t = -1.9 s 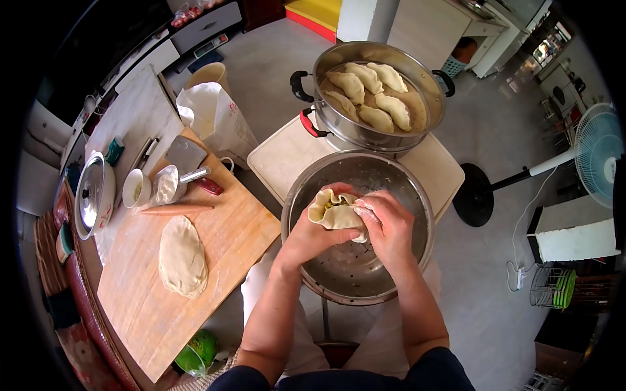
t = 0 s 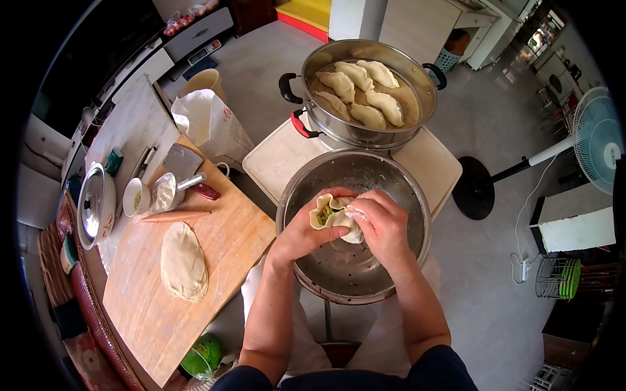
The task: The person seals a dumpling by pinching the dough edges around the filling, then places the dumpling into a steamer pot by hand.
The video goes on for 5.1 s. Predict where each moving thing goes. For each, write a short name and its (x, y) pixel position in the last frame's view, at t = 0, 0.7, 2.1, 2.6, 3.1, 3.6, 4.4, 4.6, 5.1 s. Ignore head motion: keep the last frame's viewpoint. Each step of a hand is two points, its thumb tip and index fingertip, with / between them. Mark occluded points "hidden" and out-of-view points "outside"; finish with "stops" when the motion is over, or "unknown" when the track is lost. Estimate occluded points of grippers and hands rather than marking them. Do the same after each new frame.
filled dumpling: (337, 216) (330, 210) (334, 216) (331, 210) (338, 206) (310, 217) (286, 204) (262, 199) (258, 199)
left hand: (352, 235)/(350, 193) (350, 225)/(344, 187) (349, 232)/(348, 196) (338, 222)/(335, 186) (333, 246)/(329, 166) (265, 220)/(325, 185) (242, 205)/(290, 175) (218, 205)/(264, 170) (217, 204)/(263, 171)
right hand: (351, 213)/(352, 204) (350, 221)/(340, 210) (351, 216)/(350, 205) (353, 229)/(361, 174) (342, 241)/(342, 179) (339, 220)/(350, 195) (364, 207)/(369, 202) (356, 232)/(359, 228) (336, 209)/(336, 198)

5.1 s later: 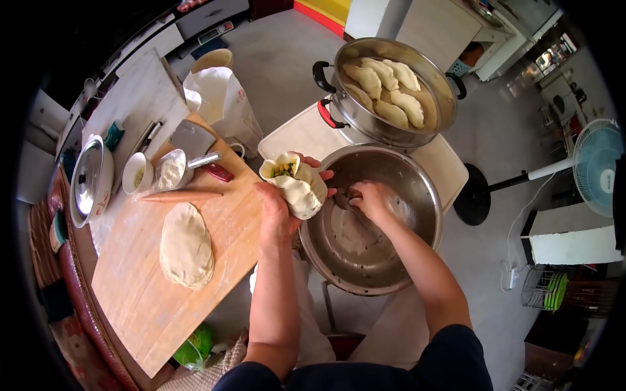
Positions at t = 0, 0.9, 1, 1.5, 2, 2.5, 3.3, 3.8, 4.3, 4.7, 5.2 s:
filled dumpling: (295, 184) (297, 182) (301, 184) (326, 193) (317, 192) (320, 190) (330, 190) (347, 193) (365, 199) stops
left hand: (253, 185)/(299, 155) (258, 184)/(301, 154) (265, 189)/(308, 157) (302, 193)/(334, 163) (293, 189)/(330, 159) (291, 185)/(331, 157) (305, 184)/(339, 158) (324, 186)/(356, 164) (346, 187)/(374, 171) stops
right hand: (352, 201)/(352, 191) (343, 192)/(345, 187) (348, 185)/(348, 181) (346, 170)/(335, 160) (323, 173)/(313, 163) (329, 167)/(319, 158) (344, 171)/(340, 164) (357, 173)/(365, 170) (381, 177)/(373, 171) (380, 178)/(377, 170) (382, 178)/(372, 173)

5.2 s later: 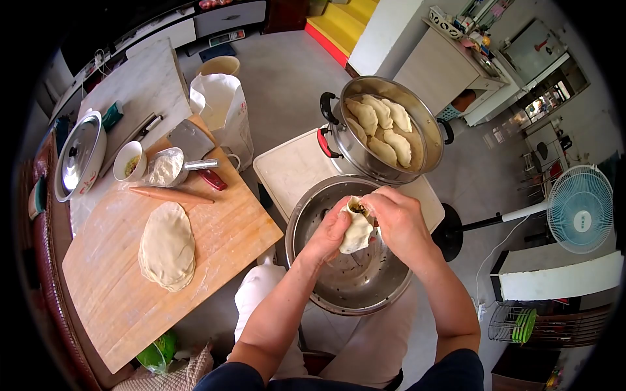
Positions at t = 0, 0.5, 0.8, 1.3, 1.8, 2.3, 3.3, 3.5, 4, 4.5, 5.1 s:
right hand: (374, 208)/(367, 203) (371, 205)/(367, 200) (376, 208)/(365, 202) (363, 205)/(365, 200) (368, 205)/(363, 202) (366, 206)/(373, 203) (367, 207)/(372, 203) (379, 206)/(379, 201) (364, 222)/(373, 210) (366, 223)/(374, 214) (369, 219)/(375, 211)

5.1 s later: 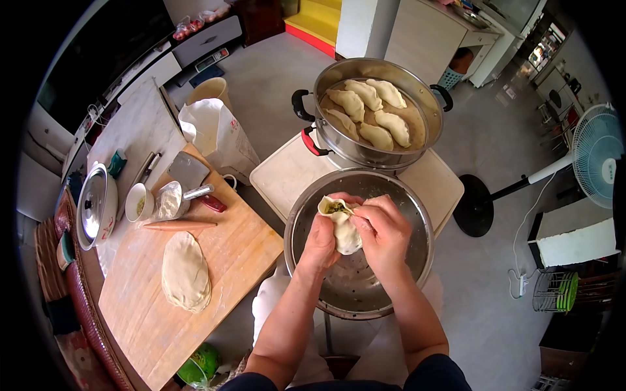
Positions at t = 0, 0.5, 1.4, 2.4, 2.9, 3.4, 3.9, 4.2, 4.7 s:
filled dumpling: (341, 225) (339, 223) (346, 230) (344, 218) (343, 227) (349, 226) (350, 224) (341, 217) (316, 212)
left hand: (320, 220)/(348, 196) (319, 217)/(344, 195) (325, 219)/(352, 201) (333, 208)/(347, 192) (309, 222)/(327, 197) (329, 224)/(331, 203) (333, 236)/(329, 190) (306, 208)/(337, 189) (282, 204)/(317, 182)
right hand: (355, 218)/(357, 209) (351, 219)/(352, 210) (352, 220)/(354, 207) (342, 238)/(342, 187) (345, 243)/(343, 202) (345, 243)/(348, 202) (350, 237)/(352, 199) (354, 223)/(349, 193) (347, 231)/(354, 218)

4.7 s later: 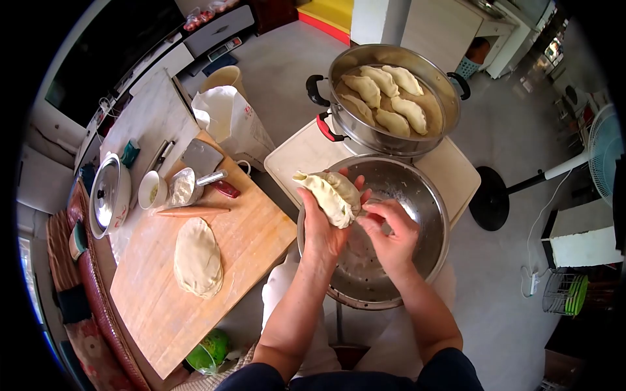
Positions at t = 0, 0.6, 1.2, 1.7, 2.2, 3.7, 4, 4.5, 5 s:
filled dumpling: (331, 197) (335, 198) (356, 212) (362, 215) (361, 214) (360, 226) (361, 216) (363, 213) (354, 195)
left hand: (296, 189)/(332, 167) (301, 192)/(334, 170) (334, 196)/(359, 182) (345, 198)/(365, 185) (348, 198)/(366, 185) (349, 200)/(374, 199) (343, 195)/(367, 186) (346, 194)/(365, 184) (325, 184)/(346, 168)
right hand: (361, 218)/(369, 205) (354, 213)/(359, 206) (363, 201)/(366, 186) (369, 200)/(370, 191) (367, 198)/(370, 190) (374, 209)/(373, 199) (366, 201)/(372, 185) (370, 190)/(368, 181) (354, 218)/(367, 170)

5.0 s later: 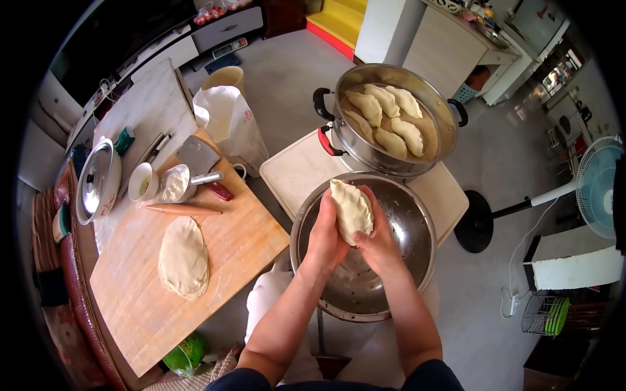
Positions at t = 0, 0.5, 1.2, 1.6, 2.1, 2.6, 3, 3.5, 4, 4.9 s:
filled dumpling: (352, 210) (345, 218) (354, 223) (355, 223) (354, 228) (361, 220) (354, 215) (352, 219) stops
left hand: (325, 196)/(346, 183) (314, 189)/(333, 180) (331, 200)/(332, 197) (330, 196)/(334, 191) (341, 207)/(339, 201) (358, 240)/(359, 193) (356, 229)/(352, 191) (358, 235)/(357, 191) stops
right hand: (352, 232)/(365, 187) (346, 234)/(349, 196) (355, 237)/(358, 201) (357, 235)/(357, 203) (353, 239)/(354, 206) (364, 233)/(367, 200) (362, 233)/(371, 195) (362, 232)/(364, 199) (364, 226)/(365, 213) (390, 219)/(394, 214)

